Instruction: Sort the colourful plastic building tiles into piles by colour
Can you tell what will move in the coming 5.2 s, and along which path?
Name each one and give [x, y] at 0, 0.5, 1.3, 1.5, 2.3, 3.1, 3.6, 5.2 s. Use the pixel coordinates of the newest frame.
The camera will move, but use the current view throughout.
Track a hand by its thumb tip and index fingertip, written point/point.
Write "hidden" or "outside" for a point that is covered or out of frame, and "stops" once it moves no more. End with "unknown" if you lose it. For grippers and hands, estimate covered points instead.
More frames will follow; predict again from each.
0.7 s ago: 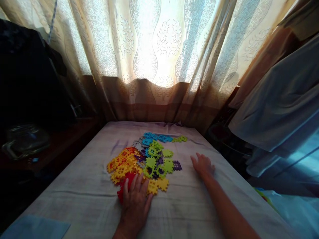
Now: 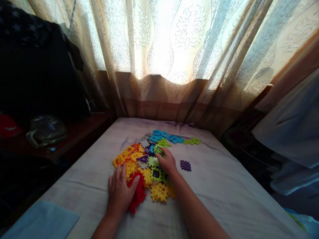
pile of colourful plastic tiles: [146, 166] [145, 167] [142, 171] [141, 172] [140, 158] [139, 157] [140, 153] [146, 170]
left hand: [134, 176]/[125, 164] [132, 177]/[127, 164] [138, 179]/[135, 164] [138, 181]/[133, 164] [134, 151]/[127, 140] [138, 201]/[141, 179] [130, 160]/[123, 145] unknown
right hand: [155, 155]/[157, 148] [180, 138]/[184, 135] [139, 148]/[140, 146] [148, 165]/[151, 151] [148, 147]/[153, 136] [152, 187]/[153, 170] [152, 145]/[154, 139] [161, 139]/[163, 136]

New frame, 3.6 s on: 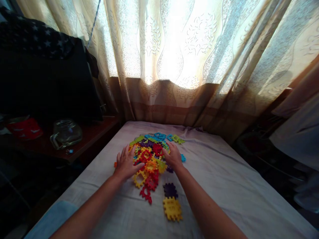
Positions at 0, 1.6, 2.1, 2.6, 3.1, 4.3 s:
pile of colourful plastic tiles: [151, 158] [156, 176] [155, 173] [154, 175] stops
right hand: [162, 150]/[164, 143] [170, 144]/[172, 140] [162, 141]/[164, 138] [160, 140]/[160, 142] [168, 136]/[168, 135] [164, 148]/[163, 147]

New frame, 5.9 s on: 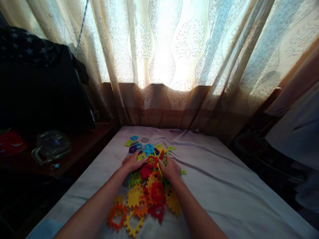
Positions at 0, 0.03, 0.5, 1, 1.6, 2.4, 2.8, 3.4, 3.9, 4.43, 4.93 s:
pile of colourful plastic tiles: [149, 178] [148, 178] [145, 186] [144, 186] [146, 191] [142, 189] [151, 189] [159, 193] [156, 194] [160, 193] [160, 195]
right hand: [160, 160]/[165, 158] [159, 160]/[164, 158] [157, 149]/[156, 149] [151, 150]/[155, 150] [165, 210]/[166, 175] [176, 184]/[175, 173] [182, 181]/[178, 175] [190, 179]/[186, 174] [190, 182]/[185, 176] [185, 196]/[180, 185] [206, 223]/[196, 205]

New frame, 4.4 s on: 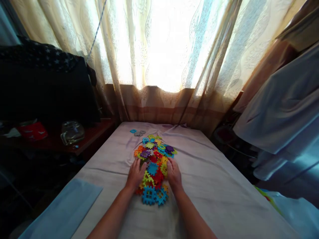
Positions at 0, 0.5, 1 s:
left hand: [144, 165]/[141, 160] [130, 178]/[128, 167] [126, 184]/[127, 179]
right hand: [168, 162]/[166, 159] [180, 175]/[176, 170] [188, 179]/[182, 174]

